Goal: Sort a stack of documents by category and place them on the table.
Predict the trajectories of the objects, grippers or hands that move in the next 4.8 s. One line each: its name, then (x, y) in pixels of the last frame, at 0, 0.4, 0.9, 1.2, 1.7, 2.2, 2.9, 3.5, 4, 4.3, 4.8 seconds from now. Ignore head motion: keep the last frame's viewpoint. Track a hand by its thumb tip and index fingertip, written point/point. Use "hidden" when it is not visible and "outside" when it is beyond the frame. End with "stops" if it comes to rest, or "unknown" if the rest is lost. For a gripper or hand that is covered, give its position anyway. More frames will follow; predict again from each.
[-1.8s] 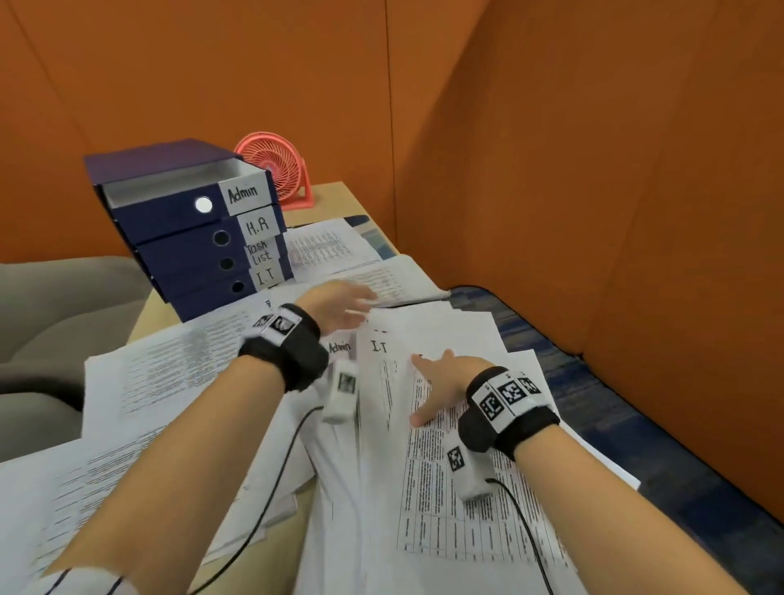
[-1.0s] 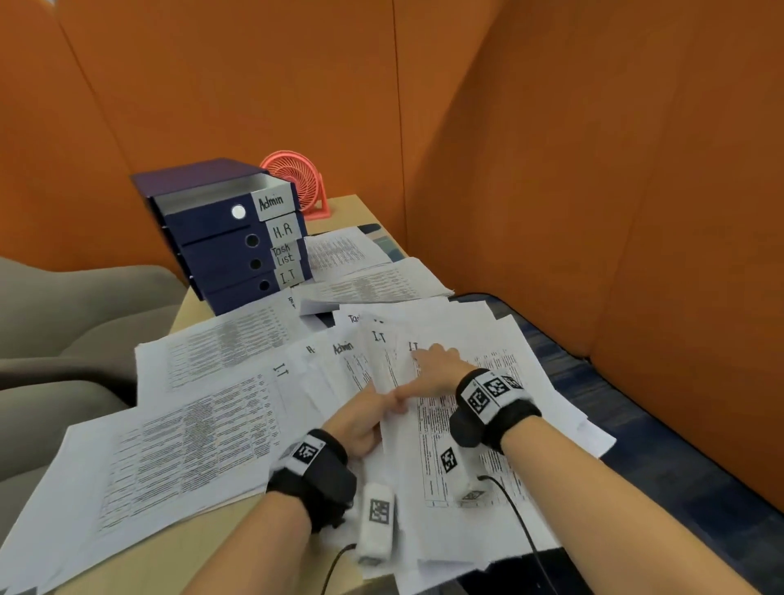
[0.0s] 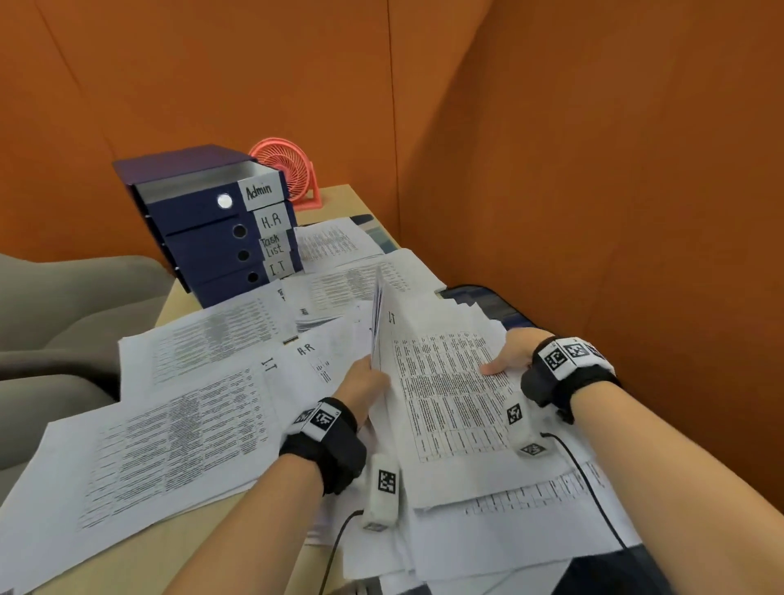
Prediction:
bunch of printed sheets labeled IT: (451, 399) (471, 426) (436, 432) (421, 429) (422, 437) (407, 431) (411, 433) (393, 423) (406, 427) (406, 427) (396, 421)
left hand: (384, 382)/(397, 366) (399, 396)/(407, 368) (381, 333)/(403, 339) (385, 343)/(392, 341) (358, 335)/(385, 339) (378, 349)/(395, 342) (382, 346)/(391, 339) (362, 334)/(384, 334) (375, 343)/(391, 340) (382, 350)/(390, 335) (377, 348)/(379, 327)
right hand: (477, 372)/(506, 368) (500, 357)/(527, 312) (368, 346)/(410, 318) (406, 340)/(415, 323) (390, 341)/(376, 330) (372, 335)/(380, 339) (381, 331)/(379, 334) (405, 328)/(408, 326) (379, 324)/(387, 342) (384, 323)/(388, 337) (411, 327)/(419, 306)

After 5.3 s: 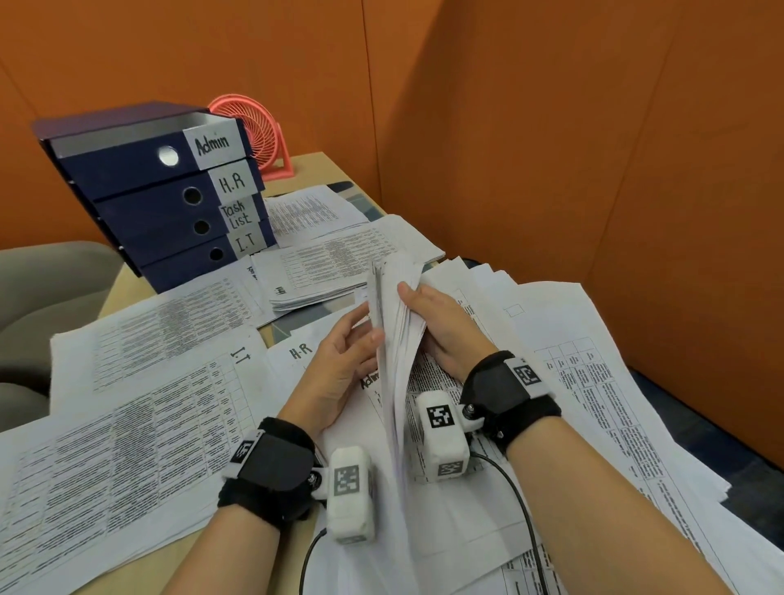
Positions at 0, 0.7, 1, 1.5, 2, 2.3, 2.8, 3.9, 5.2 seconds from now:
bunch of printed sheets labeled IT: (410, 411) (413, 406) (446, 422) (218, 391) (88, 480) outside stops
few printed sheets labeled IT: hidden hidden hidden hidden (521, 480) (521, 480) (510, 463) (460, 395) (353, 224)
bunch of printed sheets labeled Admin: hidden hidden hidden (403, 483) (403, 483) (403, 483) (412, 443) hidden (469, 442)
left hand: (387, 331)/(378, 306) (363, 312)/(389, 316) (377, 351)/(379, 320) (203, 276)/(221, 260) (163, 372)/(177, 329) (382, 378)/(361, 350) (387, 369)/(382, 373) (373, 333)/(365, 316) (257, 160)/(251, 159)
right hand: (399, 290)/(386, 297) (407, 294)/(396, 289) (411, 279)/(443, 254) (375, 319)/(366, 322) (457, 312)/(445, 310) (484, 321)/(471, 298) (451, 332)/(448, 325) (471, 289)/(491, 272) (438, 334)/(436, 323)

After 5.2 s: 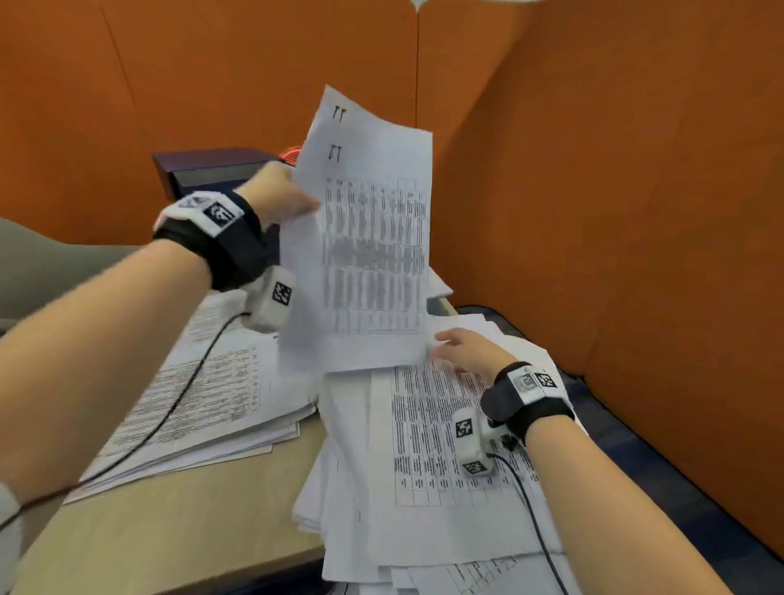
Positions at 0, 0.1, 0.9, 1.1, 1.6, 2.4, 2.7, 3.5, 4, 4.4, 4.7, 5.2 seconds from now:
few printed sheets labeled IT: (365, 245) (323, 251) (155, 420) stops
bunch of printed sheets labeled Admin: (447, 442) (447, 442) (447, 442) (442, 440) (437, 449) (432, 443) (430, 440) (433, 456) (426, 437) (442, 445) (441, 454) (418, 441)
left hand: (319, 206)/(316, 204) (294, 193)/(276, 193) (342, 324)/(341, 298) (394, 355)/(386, 340) (422, 377)/(425, 370) (432, 378)/(423, 321) (400, 368)/(380, 339) (358, 369)/(357, 370) (388, 330)/(396, 327) (392, 335)/(379, 339) (369, 357)/(364, 360) (417, 305)/(415, 324)
right hand: (430, 347)/(431, 340) (426, 358)/(430, 342) (418, 365)/(424, 345) (422, 364)/(427, 348) (403, 357)/(408, 366) (424, 354)/(436, 358) (454, 341)/(450, 354) (459, 364)/(468, 365) (432, 336)/(434, 340) (474, 338)/(464, 333) (459, 345)/(446, 329) (402, 351)/(416, 330)

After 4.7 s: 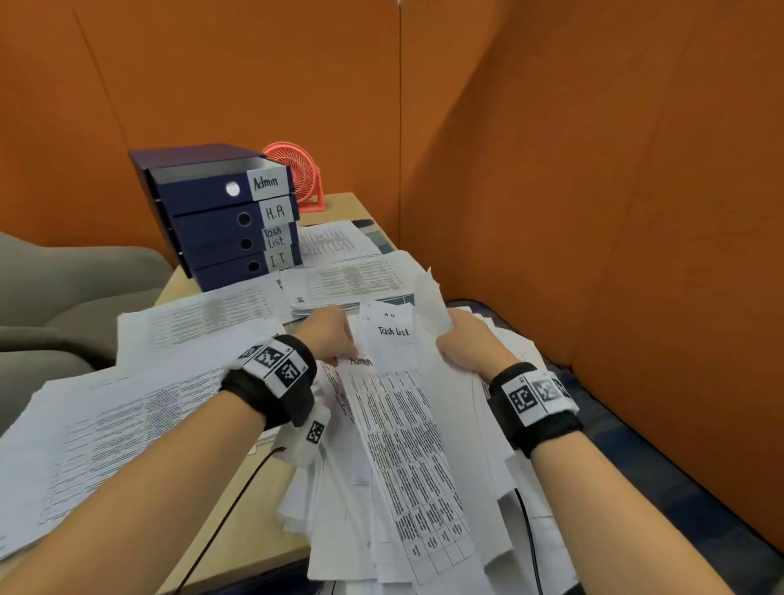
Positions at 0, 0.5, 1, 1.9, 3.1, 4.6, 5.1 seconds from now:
bunch of printed sheets labeled Admin: (429, 448) (405, 435) (418, 435) (396, 373) (408, 254) (416, 281) (418, 284)
left hand: (354, 353)/(350, 357) (401, 299)/(400, 319) (360, 342)/(380, 352) (357, 355)/(366, 329) (360, 298)/(365, 284) (329, 324)/(337, 307) (262, 322)/(265, 301)
right hand: (445, 338)/(432, 323) (387, 347)/(402, 324) (432, 360)/(424, 356) (387, 321)/(389, 322) (449, 289)/(449, 282) (457, 315)/(456, 309) (459, 315)/(457, 309)

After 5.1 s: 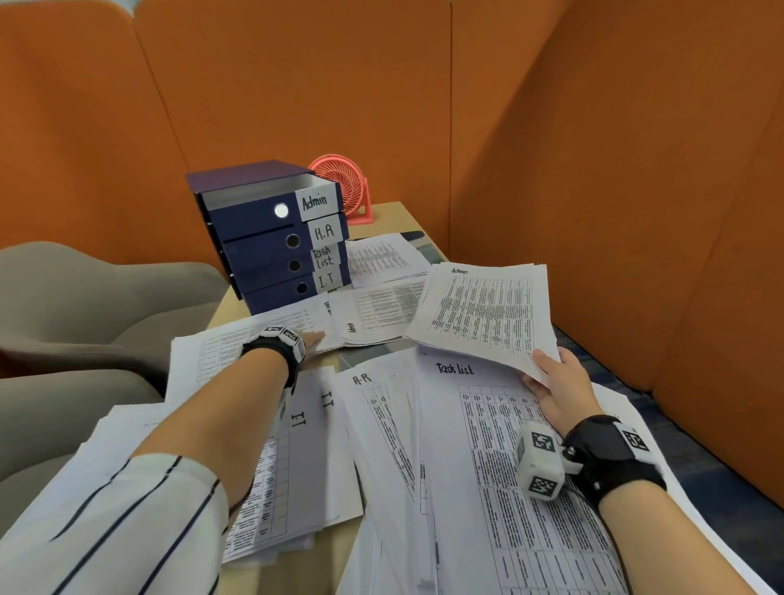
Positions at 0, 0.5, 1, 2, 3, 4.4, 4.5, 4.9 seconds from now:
bunch of printed sheets labeled Admin: (484, 313) (485, 307) (431, 315) (400, 308) stops
pile of printed sheets labeled Task List: (251, 346) (222, 356) (214, 367) stops
bunch of printed sheets labeled Task List: (521, 485) (521, 485) (521, 485) (515, 485) (488, 503) (490, 515) (491, 514) (496, 515)
left hand: (311, 351)/(313, 327) (250, 382)/(277, 350) (377, 290)/(360, 300) (434, 377)/(433, 378) (438, 396)/(452, 374) (452, 412)/(435, 346) (446, 404)/(421, 342) (413, 373)/(407, 345)
right hand: (534, 352)/(532, 344) (534, 350)/(532, 340) (512, 350)/(504, 338) (505, 366)/(500, 359) (485, 384)/(496, 386) (503, 367)/(499, 369) (505, 354)/(500, 369) (503, 355)/(514, 345)

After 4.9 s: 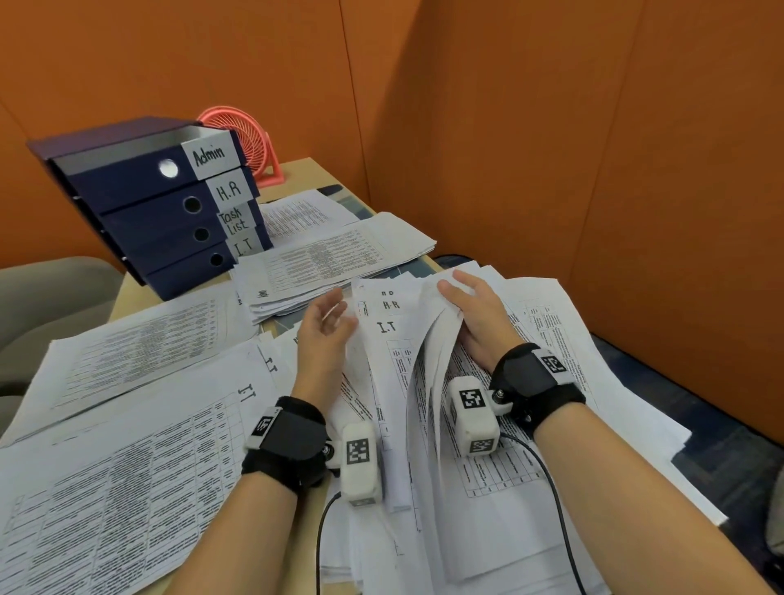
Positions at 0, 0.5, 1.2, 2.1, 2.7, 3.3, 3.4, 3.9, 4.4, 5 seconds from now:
bunch of printed sheets labeled Task List: (456, 429) (439, 426) (448, 426) (439, 418) (390, 278) (278, 232) (193, 246) (145, 342) (117, 353) (137, 333)
left hand: (356, 319)/(345, 293) (376, 330)/(396, 324) (387, 329)/(410, 328) (418, 332)/(427, 334) (313, 251)/(312, 237) (201, 292)/(207, 286) (151, 295)/(149, 314) (68, 422)/(41, 391) (19, 408)/outside (151, 303)/(123, 283)
right hand: (440, 284)/(449, 273) (458, 292)/(451, 279) (439, 302)/(425, 298) (438, 293)/(444, 272) (462, 240)/(457, 243) (353, 302)/(349, 293) (385, 300)/(384, 295) (389, 304)/(384, 300) (389, 308)/(386, 298) (417, 299)/(416, 287)

